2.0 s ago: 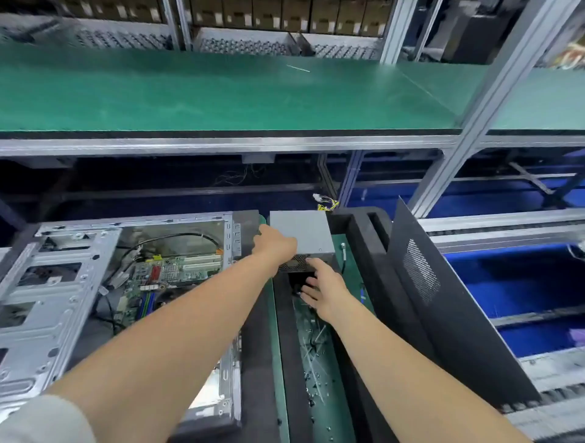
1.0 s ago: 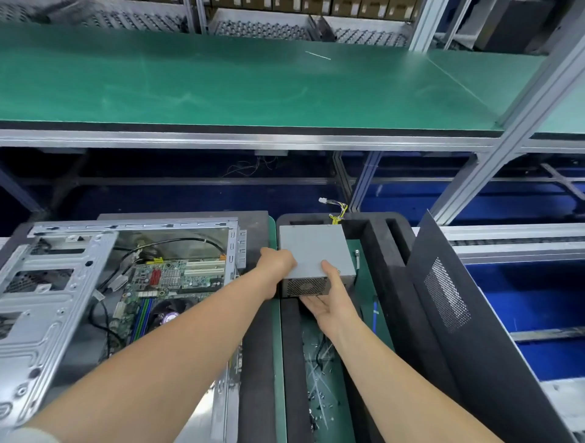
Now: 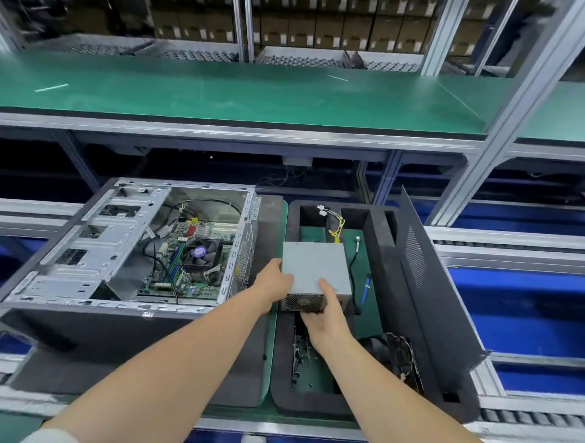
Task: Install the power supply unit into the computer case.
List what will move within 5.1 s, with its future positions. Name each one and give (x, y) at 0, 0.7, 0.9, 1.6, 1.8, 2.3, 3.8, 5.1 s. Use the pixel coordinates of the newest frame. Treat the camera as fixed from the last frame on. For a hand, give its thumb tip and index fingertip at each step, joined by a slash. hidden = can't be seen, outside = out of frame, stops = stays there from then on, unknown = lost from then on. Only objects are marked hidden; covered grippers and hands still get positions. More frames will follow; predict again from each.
gray power supply unit: (316, 272) (285, 269) stops
open metal computer case: (157, 248) (157, 248) (167, 258) (172, 255) (176, 248) (180, 246) (186, 239) (175, 243)
left hand: (290, 275)/(284, 262) (180, 237)/(170, 227) (148, 257)/(113, 241) (141, 268)/(112, 234) (130, 256)/(121, 220) (98, 230)/(142, 203) (145, 226)/(125, 197) (149, 220)/(127, 204)
right hand: (314, 281)/(312, 287) (226, 218)/(222, 214) (204, 221)/(199, 215) (204, 249)/(224, 254) (201, 248)/(217, 257) (162, 260)/(184, 272) (258, 242)/(264, 222) (230, 233)/(258, 233)

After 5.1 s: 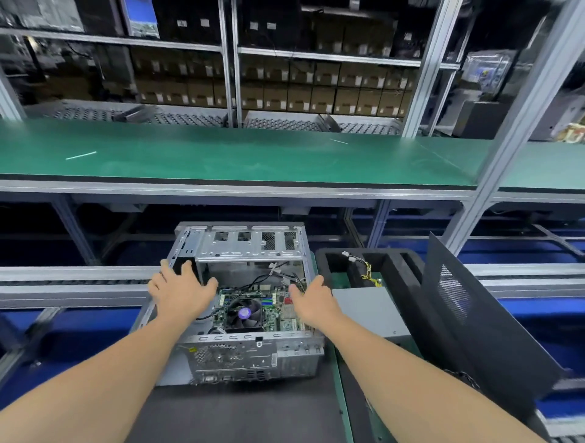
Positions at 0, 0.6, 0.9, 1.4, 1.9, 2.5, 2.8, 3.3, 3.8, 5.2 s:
gray power supply unit: (370, 314) (383, 319) (377, 319) (380, 315) (387, 249) (245, 226) (193, 256) (179, 274) (190, 283) (181, 297)
left hand: (214, 279)/(187, 265) (378, 348)/(365, 280) (366, 351)/(354, 283) (362, 298)/(326, 288) (388, 232)/(358, 242) (246, 198)/(222, 199) (182, 234)/(161, 225) (184, 251)/(154, 247) (205, 262)/(161, 259) (172, 282)/(167, 292)
right hand: (295, 286)/(316, 283) (381, 338)/(373, 292) (379, 347)/(358, 287) (384, 342)/(358, 283) (376, 276)/(387, 211) (282, 213)/(275, 224) (236, 246)/(233, 244) (231, 268)/(229, 255) (192, 258)/(206, 273) (193, 281)/(210, 284)

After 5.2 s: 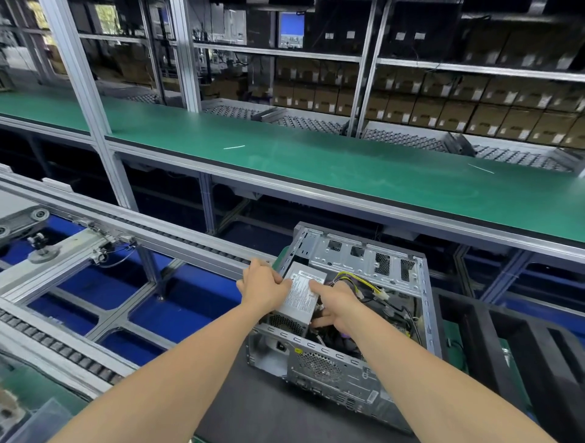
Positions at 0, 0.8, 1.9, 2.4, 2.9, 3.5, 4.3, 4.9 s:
gray power supply unit: (297, 297) (291, 304) (290, 305) (293, 300) (292, 301) (296, 313) (291, 319) (290, 318)
left hand: (290, 279)/(284, 287) (285, 288)/(275, 293) (286, 288)/(275, 290) (290, 278)/(276, 290) (283, 279)/(273, 287) (320, 302)/(313, 274) (319, 307)/(309, 283) (319, 308)/(308, 284)
right hand: (307, 285)/(320, 292) (307, 293)/(311, 295) (304, 277)/(333, 284) (310, 270)/(315, 275) (324, 282)/(326, 296) (314, 316)/(322, 303) (314, 298)/(314, 288) (324, 304)/(320, 303)

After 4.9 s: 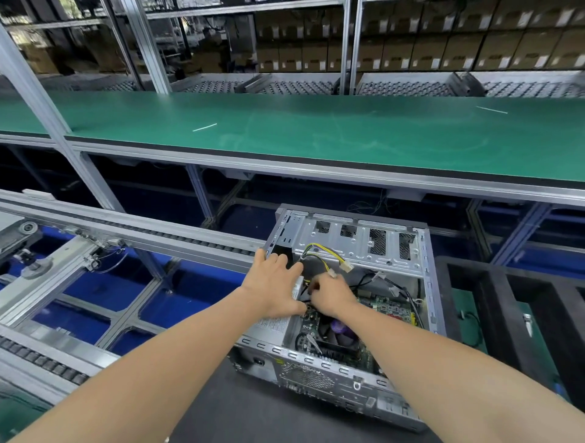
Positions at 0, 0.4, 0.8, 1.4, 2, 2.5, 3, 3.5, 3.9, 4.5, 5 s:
gray power supply unit: (272, 320) (272, 321) (274, 309) (272, 305) (273, 306) (276, 302) (277, 297) (276, 296) (275, 298) (270, 297) (269, 309)
left hand: (304, 305)/(292, 277) (305, 305)/(292, 278) (289, 272)/(288, 258) (262, 285)/(272, 300) (264, 281)/(262, 286) (266, 278)/(266, 291) (268, 272)/(253, 275) (264, 276)/(251, 279) (262, 281)/(253, 284) (247, 279)/(260, 272) (247, 278)/(260, 274)
right hand: (315, 294)/(312, 292) (340, 281)/(342, 279) (320, 285)/(325, 300) (280, 275)/(294, 271) (266, 300)/(299, 273) (280, 282)/(296, 280) (274, 328)/(283, 263) (273, 334)/(280, 259) (266, 264)/(281, 255) (280, 260)/(285, 266) (268, 273)/(271, 279)

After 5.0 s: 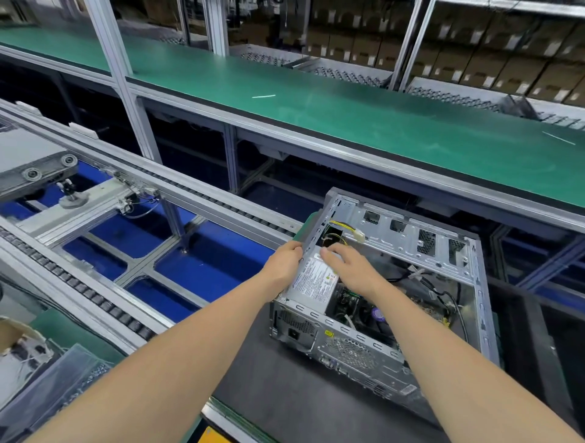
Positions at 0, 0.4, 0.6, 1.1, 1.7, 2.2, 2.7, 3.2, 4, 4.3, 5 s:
left hand: (298, 249)/(309, 248) (296, 247)/(306, 246) (300, 245)/(305, 258) (301, 243)/(303, 259) (301, 242)/(307, 257) (303, 241)/(304, 253) (317, 264)/(308, 262) (324, 271)/(303, 253) (305, 238)/(301, 249) stops
right hand: (321, 249)/(319, 256) (327, 251)/(341, 262) (324, 254)/(321, 261) (319, 255)/(310, 260) (315, 254)/(308, 266) (319, 254)/(308, 262) (319, 250)/(329, 280) (326, 260)/(323, 258) (316, 254)/(317, 268) (313, 260)/(315, 275) (326, 261)/(332, 268)

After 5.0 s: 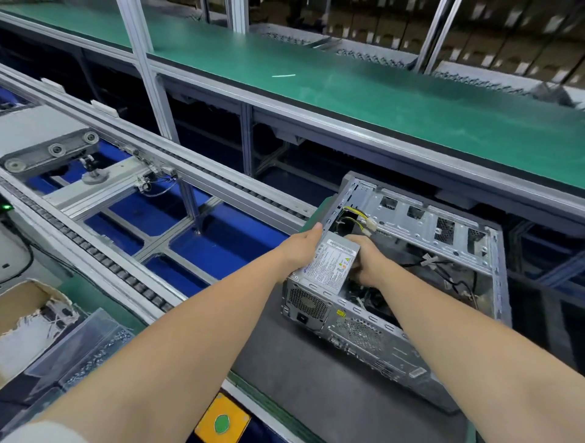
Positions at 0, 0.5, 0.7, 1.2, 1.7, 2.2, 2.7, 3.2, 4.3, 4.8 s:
left hand: (320, 222)/(318, 232) (335, 238)/(343, 228) (339, 239)/(344, 232) (338, 241)/(343, 236) (331, 226)/(345, 236) (378, 264)/(381, 266) (364, 242)/(377, 250) (366, 276)/(383, 281) (98, 360)/(115, 360) (46, 382)/(63, 381)
right hand: (341, 244)/(347, 250) (364, 258)/(360, 253) (390, 260)/(381, 256) (366, 218)/(369, 221) (410, 250)/(410, 263) (423, 281)/(422, 277) (424, 289)/(418, 282) (406, 295)/(399, 294) (135, 362)/(127, 363) (116, 374)/(105, 379)

